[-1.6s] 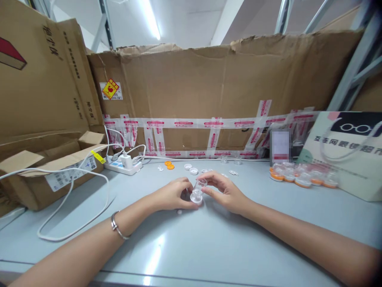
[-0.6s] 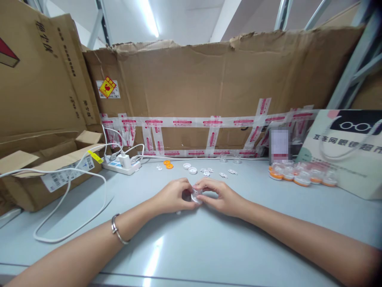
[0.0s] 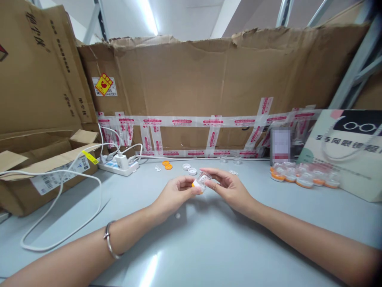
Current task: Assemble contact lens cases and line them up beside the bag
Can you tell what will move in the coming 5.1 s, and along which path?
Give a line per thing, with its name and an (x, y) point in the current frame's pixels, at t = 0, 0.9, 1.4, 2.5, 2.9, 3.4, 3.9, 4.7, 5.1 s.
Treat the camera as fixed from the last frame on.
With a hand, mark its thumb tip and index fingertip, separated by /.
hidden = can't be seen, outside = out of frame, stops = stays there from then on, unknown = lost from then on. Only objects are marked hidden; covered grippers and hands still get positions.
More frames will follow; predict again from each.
orange lens case base with white insert: (198, 186) (200, 188) (235, 170) hidden hidden (271, 174) stops
clear plastic case cap: (203, 180) (206, 182) (238, 162) hidden hidden (272, 169) stops
orange round case base: (168, 167) (168, 167) (168, 167) (168, 167) (168, 167) (168, 167) (168, 167) (170, 169) (167, 175)
small white gear with spindle: (158, 169) (158, 169) (158, 169) (158, 169) (157, 172) hidden hidden (201, 209) (201, 209)
left hand: (205, 189)/(203, 184) (206, 192)/(203, 186) (198, 188)/(198, 177) (154, 171)/(160, 166) (154, 171)/(157, 170) (202, 204)/(209, 199) (204, 210)/(208, 204) (167, 176)/(172, 176) (173, 177)/(177, 181)
right hand: (206, 182)/(201, 171) (204, 186)/(202, 175) (234, 165)/(234, 160) (247, 158)/(245, 155) (239, 164)/(236, 161) (231, 169)/(227, 166) (223, 177)/(218, 174) (219, 182)/(214, 179) (220, 182)/(213, 179)

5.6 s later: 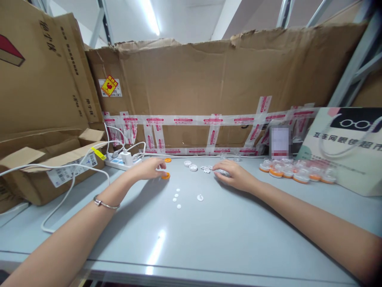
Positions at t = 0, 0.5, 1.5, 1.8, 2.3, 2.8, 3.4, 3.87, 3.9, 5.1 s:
orange round case base: (166, 175) (200, 191) (200, 194) (200, 194) (199, 194) (198, 194) (199, 194) (199, 194) (199, 194) (196, 190)
small white gear with spindle: (200, 197) hidden hidden (201, 194) (199, 194) (198, 193) hidden hidden hidden (196, 188)
left hand: (166, 174)/(166, 171) (199, 198)/(203, 187) (205, 203)/(205, 189) (164, 175)/(165, 174) (149, 185)/(151, 185) (177, 179)/(178, 183) (199, 192)/(198, 194) (198, 192)/(199, 193) (198, 192)/(198, 192) (191, 193)/(198, 193)
right hand: (217, 174)/(212, 172) (216, 174)/(211, 172) (210, 177)/(206, 176) (206, 195)/(205, 189) (203, 200)/(200, 193) (203, 199)/(200, 192) (201, 198)/(199, 193) (201, 199)/(199, 192) (201, 199)/(199, 192) (203, 192)/(196, 192)

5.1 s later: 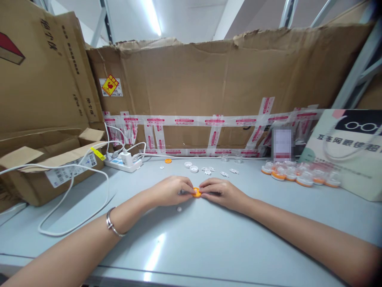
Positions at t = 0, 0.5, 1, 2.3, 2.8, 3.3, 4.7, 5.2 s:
white lens holder frame: (224, 174) (224, 174) (224, 174) (224, 174) (222, 176) (202, 180) (193, 176) (194, 180)
white perforated lens basket lid: (208, 172) (208, 172) (208, 172) (208, 172) (208, 172) hidden (211, 178) (207, 180)
left hand: (192, 197)/(199, 197) (192, 196)/(199, 197) (191, 198)/(200, 200) (175, 177)/(178, 179) (176, 176)/(179, 179) (204, 187)/(205, 183) (197, 182)/(196, 177) (197, 186)/(197, 180)
right hand: (204, 196)/(197, 195) (204, 197)/(195, 194) (204, 198)/(196, 197) (226, 166)/(222, 164) (222, 175)/(223, 177) (204, 182)/(203, 179) (209, 184)/(208, 182) (206, 180)/(204, 180)

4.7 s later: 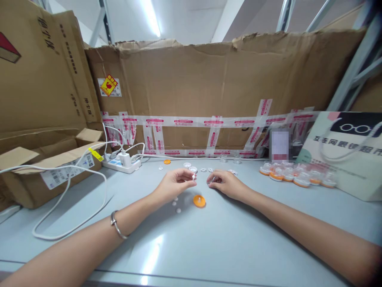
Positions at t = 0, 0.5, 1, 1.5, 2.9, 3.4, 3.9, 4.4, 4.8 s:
white lens holder frame: (194, 177) (194, 181) (198, 181) (198, 182) (201, 180) (201, 180) (198, 177) stops
white perforated lens basket lid: (211, 179) (207, 181) (200, 181) (200, 182) (203, 179) (202, 178) stops
left hand: (197, 183)/(196, 178) (197, 187)/(197, 182) (199, 185)/(201, 182) (198, 185)/(200, 185) (201, 183)/(203, 181) (203, 184)/(206, 180) (199, 181)/(202, 175) stops
right hand: (209, 185)/(207, 183) (207, 181)/(205, 181) (203, 183)/(202, 180) (201, 185)/(198, 179) (202, 181)/(204, 176) (202, 179)/(205, 174) (204, 176)/(200, 172) (204, 177)/(201, 171) (203, 179)/(201, 175)

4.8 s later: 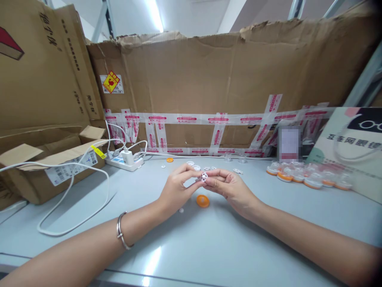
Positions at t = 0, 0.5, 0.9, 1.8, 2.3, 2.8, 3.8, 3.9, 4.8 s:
white lens holder frame: (202, 178) (204, 173) (202, 178) (199, 188) (202, 178) (203, 182) (204, 183) (204, 185) (203, 179)
white perforated lens basket lid: (205, 177) (208, 173) (212, 184) (206, 188) (215, 180) (205, 182) (206, 183) (206, 185) (205, 179)
left hand: (204, 182)/(207, 175) (207, 183)/(209, 173) (201, 179)/(204, 181) (203, 191)/(207, 190) (201, 181)/(203, 182) (205, 188)/(207, 180) (206, 189)/(203, 182) (206, 189)/(204, 184) (203, 182)/(200, 181)
right hand: (207, 180)/(205, 175) (210, 172)/(209, 171) (219, 174)/(212, 174) (207, 188)/(205, 191) (206, 182)/(205, 182) (206, 185)/(208, 186) (206, 183)/(202, 179) (206, 182)/(199, 179) (207, 180)/(199, 172)

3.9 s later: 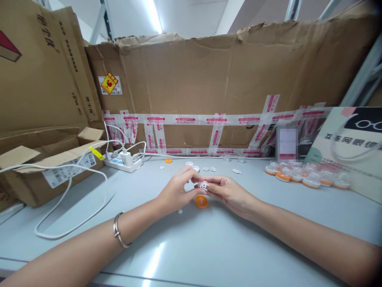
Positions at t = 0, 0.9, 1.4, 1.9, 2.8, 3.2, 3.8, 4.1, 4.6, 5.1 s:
white lens holder frame: (202, 186) (201, 180) (202, 181) (201, 181) (199, 192) (201, 191) (202, 196) (203, 196) (203, 193) (205, 193)
white perforated lens basket lid: (204, 186) (203, 179) (204, 181) (202, 181) (200, 192) (202, 191) (203, 196) (203, 195) (204, 192) (206, 192)
left hand: (205, 190)/(203, 185) (201, 183)/(198, 182) (201, 183)/(198, 185) (202, 185)/(202, 182) (203, 194)/(204, 193) (204, 194)/(205, 193) (205, 201)/(200, 201) (205, 201)/(200, 201) (204, 200)/(206, 192) (198, 197)/(206, 189)
right hand: (204, 183)/(197, 180) (205, 181)/(197, 173) (203, 183)/(197, 177) (205, 178)/(200, 178) (201, 212)/(202, 201) (201, 210)/(204, 200) (200, 212)/(202, 203) (200, 213)/(203, 203) (240, 154)/(240, 155) (240, 158)/(240, 150)

